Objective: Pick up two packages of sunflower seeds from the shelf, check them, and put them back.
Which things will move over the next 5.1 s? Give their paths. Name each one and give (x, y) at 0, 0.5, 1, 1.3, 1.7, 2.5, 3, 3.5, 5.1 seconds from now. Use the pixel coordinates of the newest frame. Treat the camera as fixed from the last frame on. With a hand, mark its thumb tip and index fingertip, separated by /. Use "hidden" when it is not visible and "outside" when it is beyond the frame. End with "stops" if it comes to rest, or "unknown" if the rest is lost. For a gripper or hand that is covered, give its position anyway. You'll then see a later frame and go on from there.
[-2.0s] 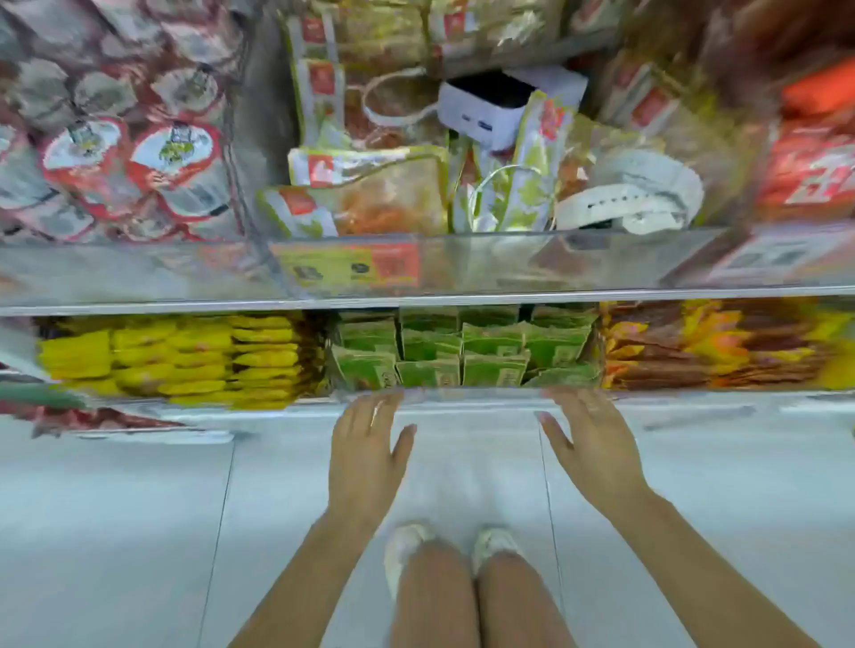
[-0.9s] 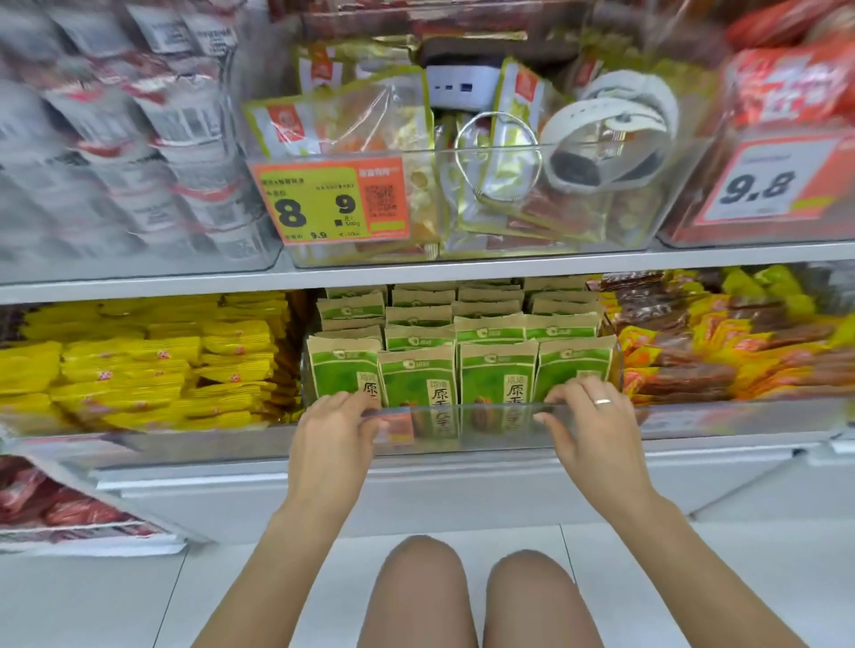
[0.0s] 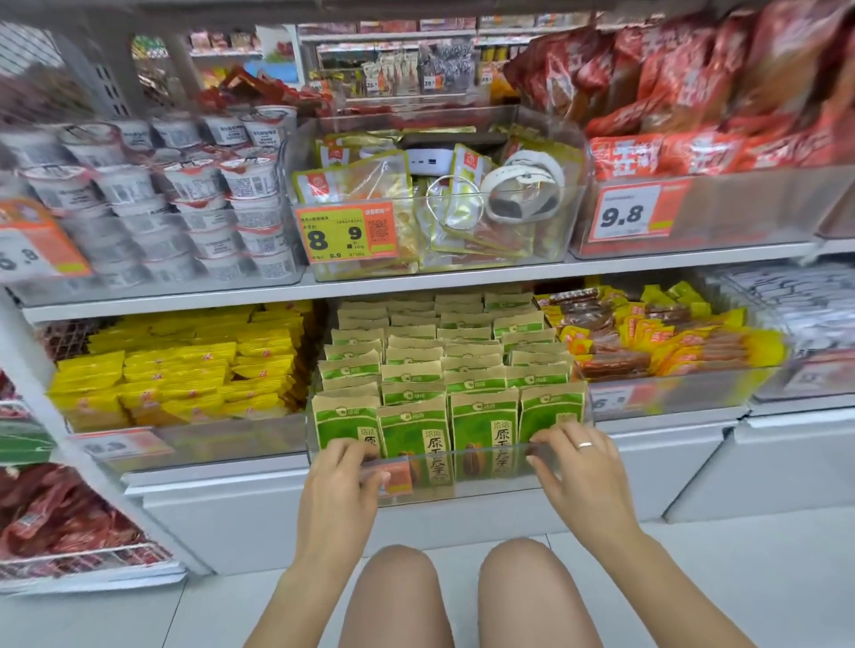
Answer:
green sunflower seed packet: hidden hidden hidden (510, 306) (510, 306) (530, 320) (574, 276) (613, 328) (560, 347)
left hand: (380, 483)/(375, 460) (472, 333)/(472, 319) (512, 320)/(507, 297) (515, 324)/(503, 317) (510, 315)/(507, 317) (522, 311)/(528, 304) (568, 244)/(555, 224) (608, 323)/(605, 297) unknown
right hand: (534, 463)/(538, 445) (585, 320)/(577, 312) (507, 310)/(518, 319) (519, 320)/(513, 317) (531, 332)/(520, 324) (535, 326)/(559, 306) (585, 291)/(595, 279) (639, 306)/(612, 304) (595, 304)/(571, 328)

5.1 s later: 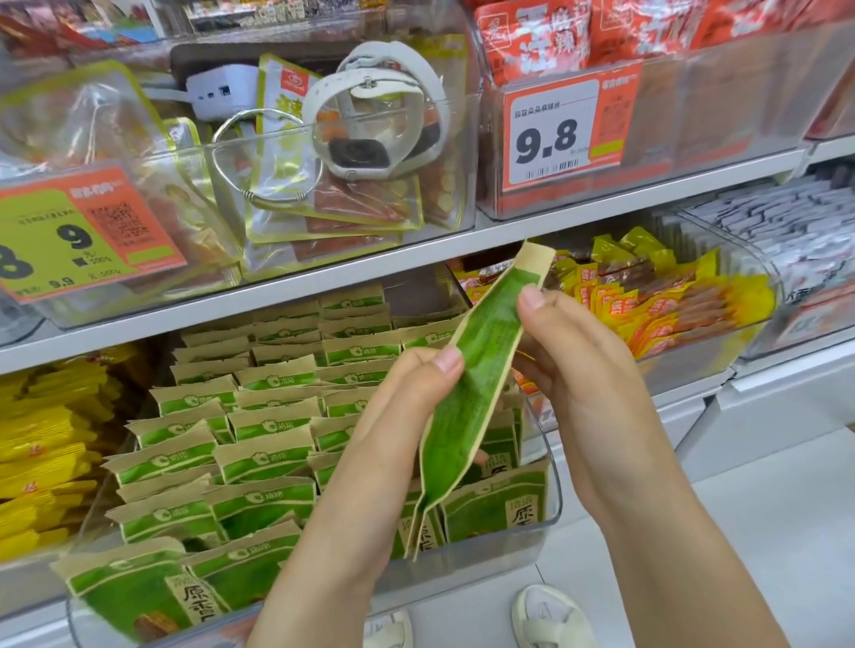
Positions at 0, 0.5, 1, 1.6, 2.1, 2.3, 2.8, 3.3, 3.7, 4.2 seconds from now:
green sunflower seed packet: (474, 381) (353, 308) (370, 284) (401, 311) (475, 366) (469, 399) (448, 400) (442, 405) (393, 360) (502, 290)
right hand: (519, 301)/(490, 343) (440, 401)/(418, 356) (441, 390)/(452, 365) (461, 384)/(467, 336) (525, 295)/(495, 313) (517, 314)/(507, 333) (493, 324)/(476, 358) (484, 324)/(461, 351) (410, 395)/(387, 365) (510, 312)/(495, 287)

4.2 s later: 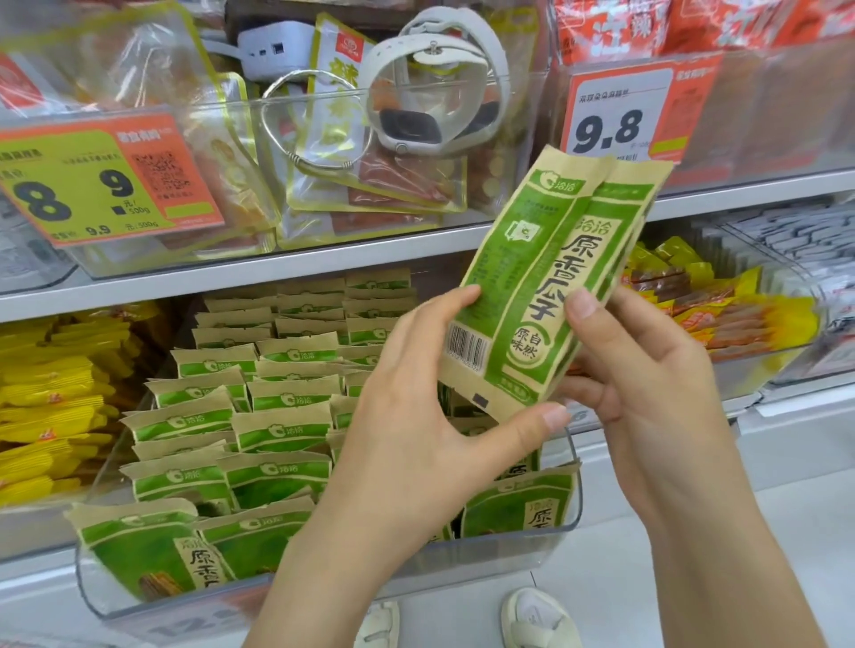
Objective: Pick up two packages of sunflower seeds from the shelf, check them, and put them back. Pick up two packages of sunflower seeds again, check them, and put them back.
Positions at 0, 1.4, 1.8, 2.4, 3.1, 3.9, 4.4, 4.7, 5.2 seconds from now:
green sunflower seed packet: (554, 281) (576, 309) (573, 310) (542, 319) (589, 339) (487, 281) (460, 289) (452, 285) (441, 286)
left hand: (565, 420)/(495, 284) (510, 391)/(522, 325) (534, 356)/(551, 327) (524, 392)/(527, 307) (514, 335)/(524, 306) (467, 341)/(427, 314) (463, 346)/(433, 309) stops
right hand: (565, 304)/(544, 278) (638, 268)/(615, 244) (621, 283)/(619, 255) (620, 281)/(637, 256) (639, 383)/(603, 346) (509, 293)/(506, 261) (490, 280)/(490, 287) (476, 270)/(481, 274) (452, 293)/(447, 251)

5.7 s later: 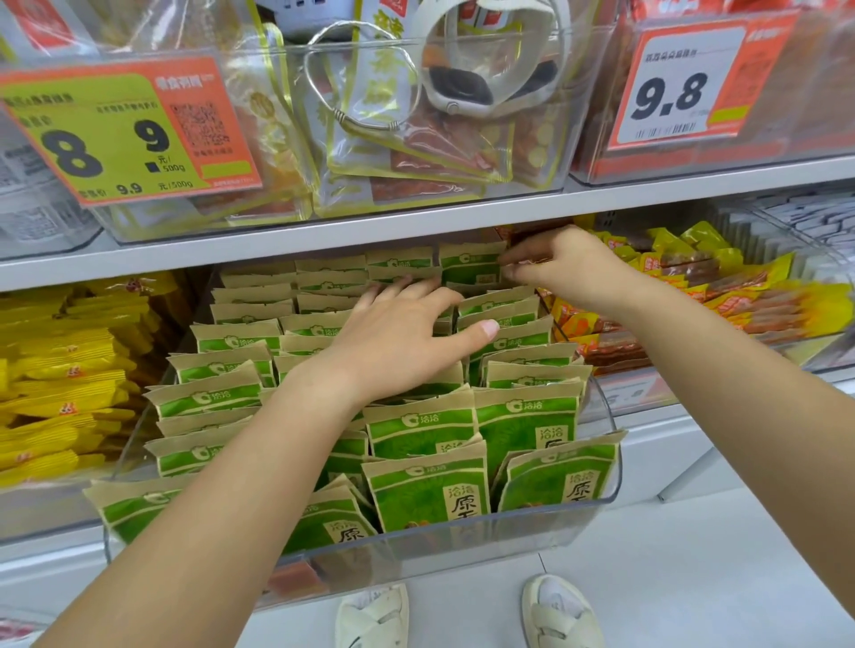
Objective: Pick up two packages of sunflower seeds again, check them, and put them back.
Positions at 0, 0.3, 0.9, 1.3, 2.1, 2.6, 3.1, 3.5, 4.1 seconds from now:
green sunflower seed packet: (494, 302) (494, 302) (501, 285) (534, 259) (710, 381) (573, 348) (544, 317) (557, 332) (447, 216)
left hand: (494, 323)/(469, 293) (495, 324)/(479, 307) (493, 329)/(474, 292) (448, 302)/(457, 272) (629, 327)/(635, 328) (529, 336)/(506, 290) (575, 328)/(518, 297) (552, 328)/(545, 335) (478, 266)/(414, 217)
right hand: (504, 269)/(496, 259) (494, 291)/(489, 281) (523, 264)/(515, 269) (589, 232)/(578, 237) (708, 246)/(729, 230) (606, 307)/(568, 298) (589, 255)/(556, 272) (622, 230)/(557, 269) (607, 361)/(532, 316)

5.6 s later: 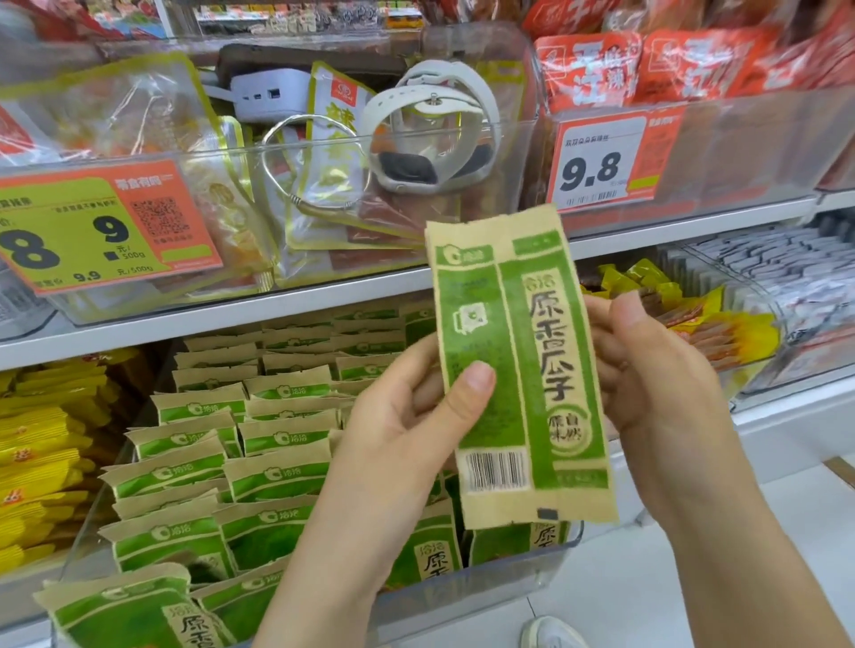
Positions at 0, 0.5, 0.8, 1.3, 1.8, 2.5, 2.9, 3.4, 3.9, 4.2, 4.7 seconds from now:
green sunflower seed packet: (521, 367) (515, 417) (502, 432) (493, 448) (480, 439) (455, 410) (475, 322) (588, 266) (545, 275) (562, 272) (658, 266)
left hand: (491, 385)/(506, 336) (490, 347)/(497, 301) (515, 351)/(462, 345) (468, 340)/(477, 373) (495, 350)/(469, 359) (437, 316)/(436, 343) (415, 317)/(432, 308) (528, 377)/(536, 376) (474, 355)/(493, 344) (498, 359)/(519, 318) (490, 354)/(466, 302)
right hand: (601, 302)/(539, 307) (538, 328)/(525, 334) (533, 336)/(520, 338) (519, 338)/(507, 337) (509, 356)/(504, 358) (485, 384)/(472, 371) (490, 432)/(476, 371) (569, 353)/(555, 327) (546, 365)/(574, 338) (542, 362)/(591, 295) (655, 312)/(657, 266)

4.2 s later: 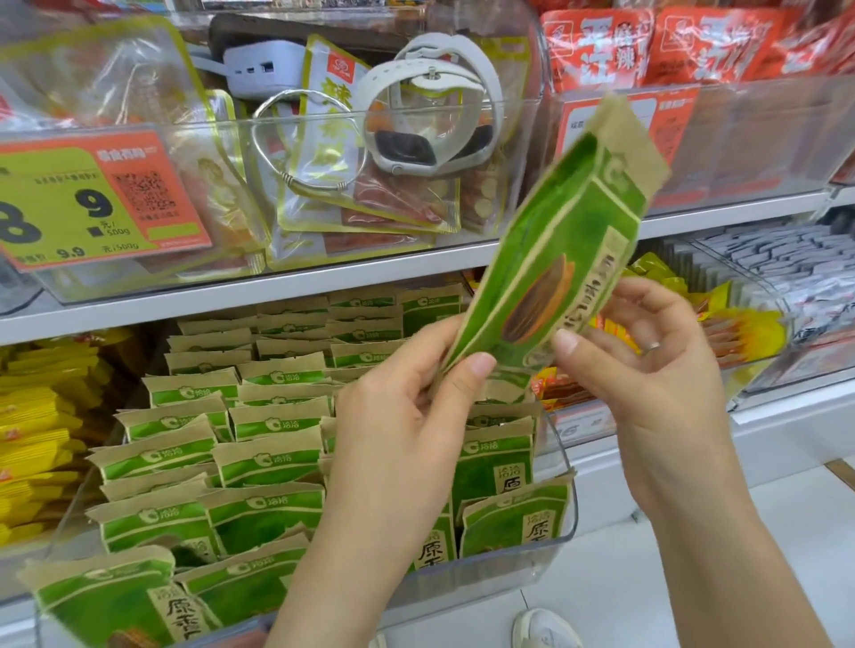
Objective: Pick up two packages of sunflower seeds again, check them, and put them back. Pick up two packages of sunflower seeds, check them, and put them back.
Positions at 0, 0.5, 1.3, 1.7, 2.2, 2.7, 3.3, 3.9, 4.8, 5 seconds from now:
green sunflower seed packet: (561, 254) (663, 253) (496, 268) (461, 305) (453, 309) (444, 308) (428, 298) stops
green sunflower seed packet: hidden hidden hidden hidden (456, 352) (456, 352) (457, 339) (482, 321) (202, 311) (177, 296)
left hand: (494, 348)/(516, 305) (487, 343)/(464, 289) (483, 376)/(457, 347) (477, 377)/(456, 341) (436, 324)/(429, 284) (423, 326)/(425, 290) (429, 319)/(422, 287) (468, 331)/(452, 307) (127, 342)/(187, 351) (122, 337)/(162, 332)
right hand: (540, 353)/(593, 285) (659, 303)/(664, 256) (504, 303)/(514, 272) (478, 313)/(473, 292) (493, 306)/(469, 296) (480, 327)/(468, 317) (474, 324)/(470, 325) (546, 300)/(533, 297) (451, 303)/(447, 297) (439, 321)/(440, 299)

